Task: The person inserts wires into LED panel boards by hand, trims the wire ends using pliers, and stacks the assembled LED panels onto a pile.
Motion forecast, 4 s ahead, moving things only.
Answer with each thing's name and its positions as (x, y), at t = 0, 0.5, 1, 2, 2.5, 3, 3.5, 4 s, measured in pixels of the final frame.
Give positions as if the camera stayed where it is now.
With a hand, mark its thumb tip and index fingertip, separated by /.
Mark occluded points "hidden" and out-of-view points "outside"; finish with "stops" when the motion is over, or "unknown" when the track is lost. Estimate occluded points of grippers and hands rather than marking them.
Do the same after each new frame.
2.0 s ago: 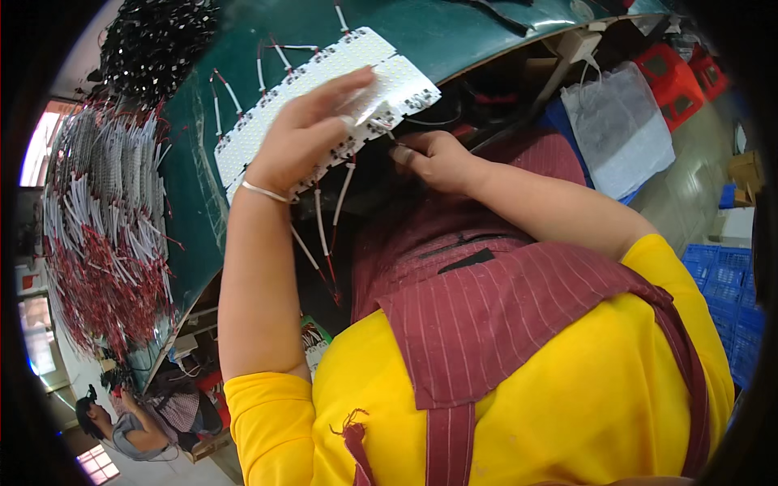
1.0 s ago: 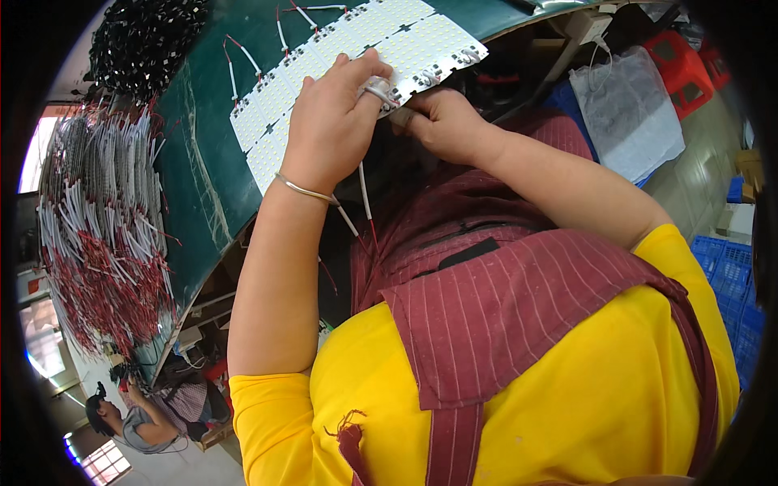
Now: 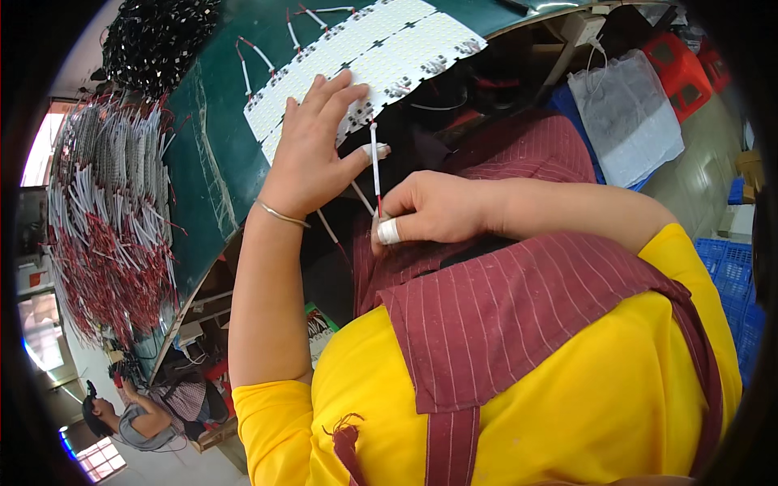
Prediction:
white LED panel board with wires: (353, 66) (356, 59) (353, 60) (368, 49) (371, 52) (368, 54) (375, 50) (375, 50)
left hand: (369, 145)/(363, 91) (349, 102)/(368, 83) (312, 137)/(319, 84) (337, 124)/(354, 90) (301, 169)/(325, 114) (312, 143)/(319, 112) (311, 182)/(322, 117) (318, 180)/(321, 119)
right hand: (379, 237)/(383, 248) (380, 121)/(378, 130) (378, 152)/(385, 171) (364, 140)/(374, 154) (353, 234)/(354, 247) (333, 164)/(337, 171) (353, 197)/(373, 213) outside

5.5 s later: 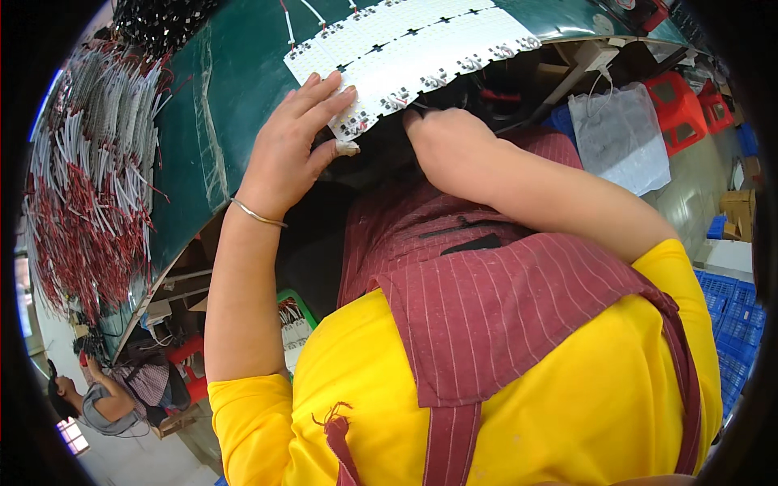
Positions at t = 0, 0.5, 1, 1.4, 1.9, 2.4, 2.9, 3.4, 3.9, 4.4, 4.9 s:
white LED panel board with wires: (404, 36) (400, 41) (402, 42) (400, 41) (400, 42) (399, 45) (393, 46) (373, 56) (376, 56) (372, 61) (387, 24)
black-handled long-nose pliers: (419, 111) (455, 123) (476, 131) (478, 176) (479, 120) (502, 123) (477, 95) (499, 103) (491, 118) (512, 108) (510, 142)
left hand: (328, 142)/(353, 91) (338, 143)/(351, 93) (350, 153)/(351, 92) (370, 122)/(400, 72) (354, 120)/(404, 74) (360, 134)/(387, 76) (372, 111)/(420, 68) (396, 119)/(415, 56) (367, 110)/(414, 65) (348, 121)/(404, 76) (303, 85)/(377, 33)
right hand: (428, 147)/(424, 136) (480, 150)/(477, 132) (495, 149)/(495, 130) (497, 188)/(494, 172) (500, 150)/(503, 134) (517, 146)/(521, 126) (485, 132)/(487, 121) (515, 125)/(521, 106) (512, 141)/(510, 126) (532, 132)/(534, 120) (522, 160)/(524, 145)

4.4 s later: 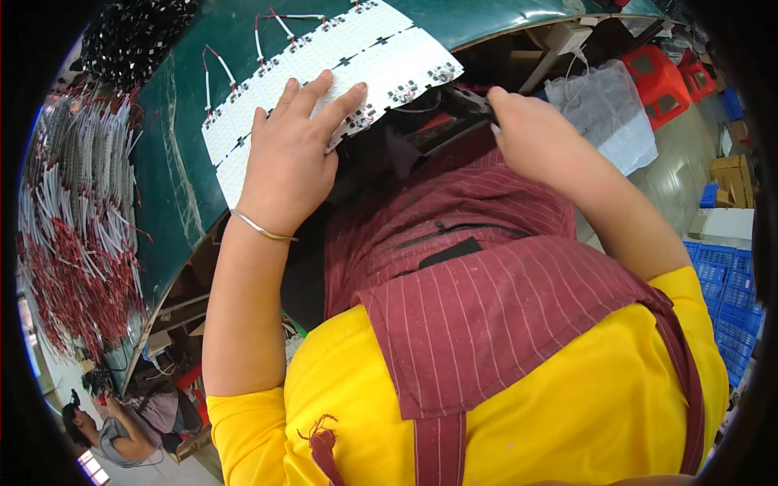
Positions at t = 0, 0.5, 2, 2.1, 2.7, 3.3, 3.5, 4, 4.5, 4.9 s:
white LED panel board with wires: (326, 78) (328, 40) (295, 109) (297, 106) (358, 101) (311, 80) stops
black-handled long-nose pliers: (480, 104) (485, 141) outside stops
left hand: (309, 143)/(360, 88) (254, 117)/(319, 52) (294, 182)/(312, 126) (315, 200)/(326, 143) (251, 92)/(266, 82) (262, 58)/(263, 52) (264, 53)/(270, 39) (426, 129)/(424, 55) (406, 74)/(423, 48) (398, 92)/(429, 52)
right hand: (504, 127)/(504, 114) (498, 156)/(499, 140) (417, 90)/(409, 115) (392, 108)/(373, 132) (424, 174)/(384, 161) (441, 125)/(422, 133) (456, 130)/(444, 142) (445, 193)/(450, 199) (420, 98)/(419, 102) (417, 129)/(420, 144)

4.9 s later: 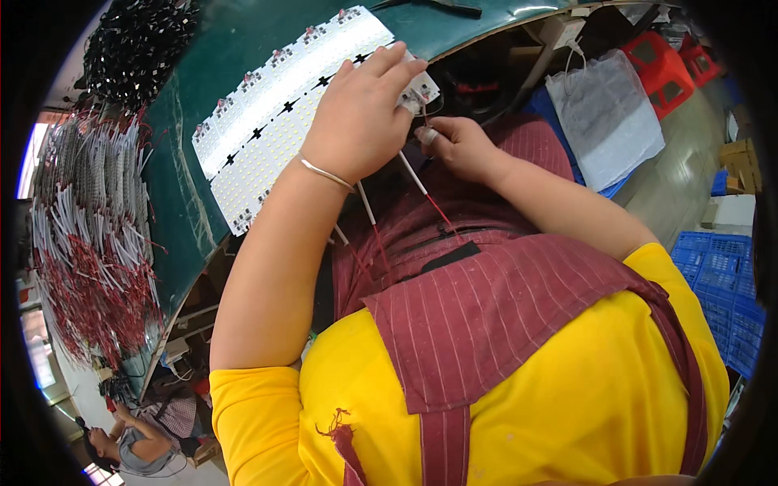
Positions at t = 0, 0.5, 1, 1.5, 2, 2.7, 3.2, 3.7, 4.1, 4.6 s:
white LED panel board with wires: (306, 96) (305, 99) (304, 94) (301, 87) (309, 87) (320, 79) (320, 72) (328, 63) stops
left hand: (388, 100)/(415, 58) (383, 139)/(380, 80) (351, 106)/(370, 74) (355, 109)/(369, 72) (334, 158)/(339, 102) (331, 110)/(349, 79) (304, 165)/(318, 110) (348, 157)/(336, 96) (328, 116)/(328, 79) (315, 115)/(331, 89)
right hand: (413, 133)/(419, 147) (408, 209)/(413, 206) (377, 120)/(370, 109) (376, 141)/(374, 134) (365, 202)/(362, 213) (360, 124)/(363, 132) (367, 198)/(370, 209) (385, 213)/(385, 226) (345, 138)/(350, 143) (351, 130)/(350, 138)

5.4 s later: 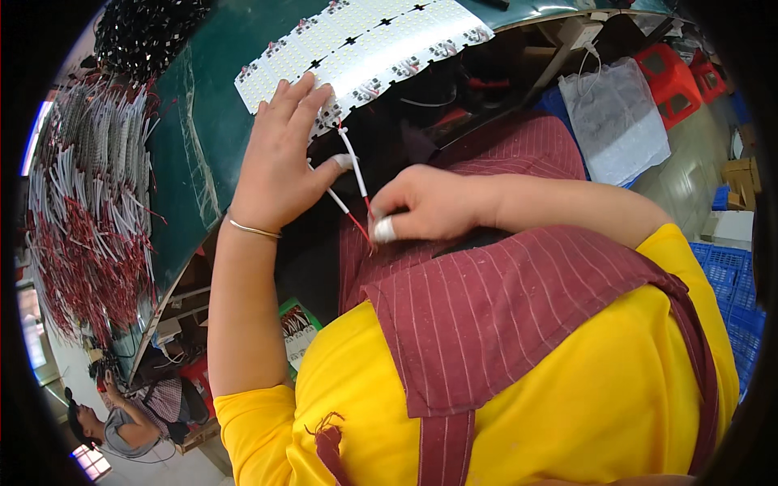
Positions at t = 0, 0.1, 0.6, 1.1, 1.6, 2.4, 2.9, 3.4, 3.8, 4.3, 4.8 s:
white LED panel board with wires: (357, 39) (357, 38) (354, 41) (360, 39) (357, 37) (370, 34) (383, 28) (379, 30) (373, 32) stops
black-handled long-nose pliers: (494, 4) (494, 4) (494, 4) (494, 4) (494, 4) (494, 4) (494, 4) outside outside (424, 143) (399, 107)
left hand: (324, 148)/(329, 89) (329, 145)/(327, 90) (309, 111)/(319, 74) (305, 126)/(321, 82) (321, 167)/(318, 109) (301, 126)/(321, 91) (312, 170)/(321, 105) (310, 168)/(319, 110) (312, 165)/(321, 100) (313, 148)/(328, 95) (312, 145)/(332, 96)
right hand: (376, 230)/(379, 231) (367, 230)/(373, 229) (346, 131)/(337, 137) (358, 179)/(367, 191) (353, 249)/(362, 259) (330, 151)/(342, 158) (381, 166)/(390, 163) outside outside (446, 165)/(444, 133) (417, 141)/(413, 130)

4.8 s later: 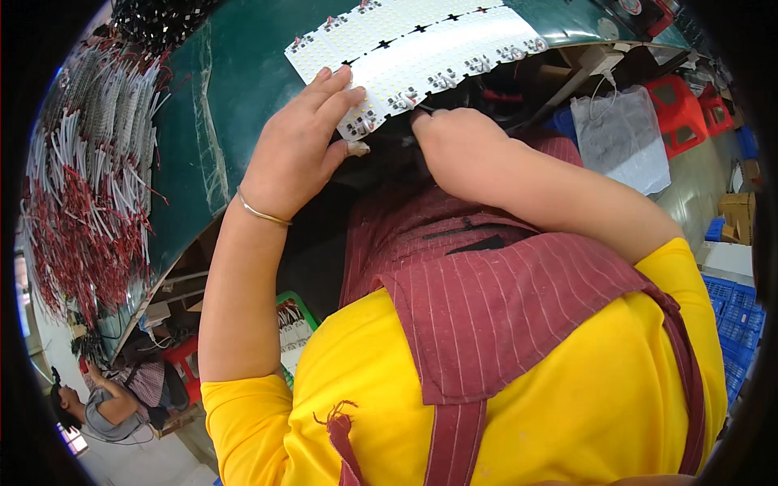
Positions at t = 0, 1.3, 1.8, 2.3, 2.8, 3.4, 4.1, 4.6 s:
white LED panel board with wires: (408, 35) (402, 42) (389, 49) (389, 51) (374, 58) (373, 62) (398, 48) (380, 55)
black-handled long-nose pliers: (422, 112) (481, 116) (504, 111) (481, 90) (507, 117) (496, 110) (481, 102) (485, 131)
left hand: (332, 140)/(361, 92) (375, 134)/(398, 74) (372, 141)/(387, 73) (381, 115)/(421, 68) (396, 114)/(435, 68) (357, 111)/(403, 73) (356, 118)/(396, 80) (335, 122)/(386, 77)
right hand: (436, 147)/(433, 136) (504, 136)/(506, 122) (517, 137)/(524, 118) (495, 130)/(495, 119) (521, 141)/(527, 123) (478, 140)/(480, 121) (495, 131)/(495, 117) (480, 149)/(479, 140)

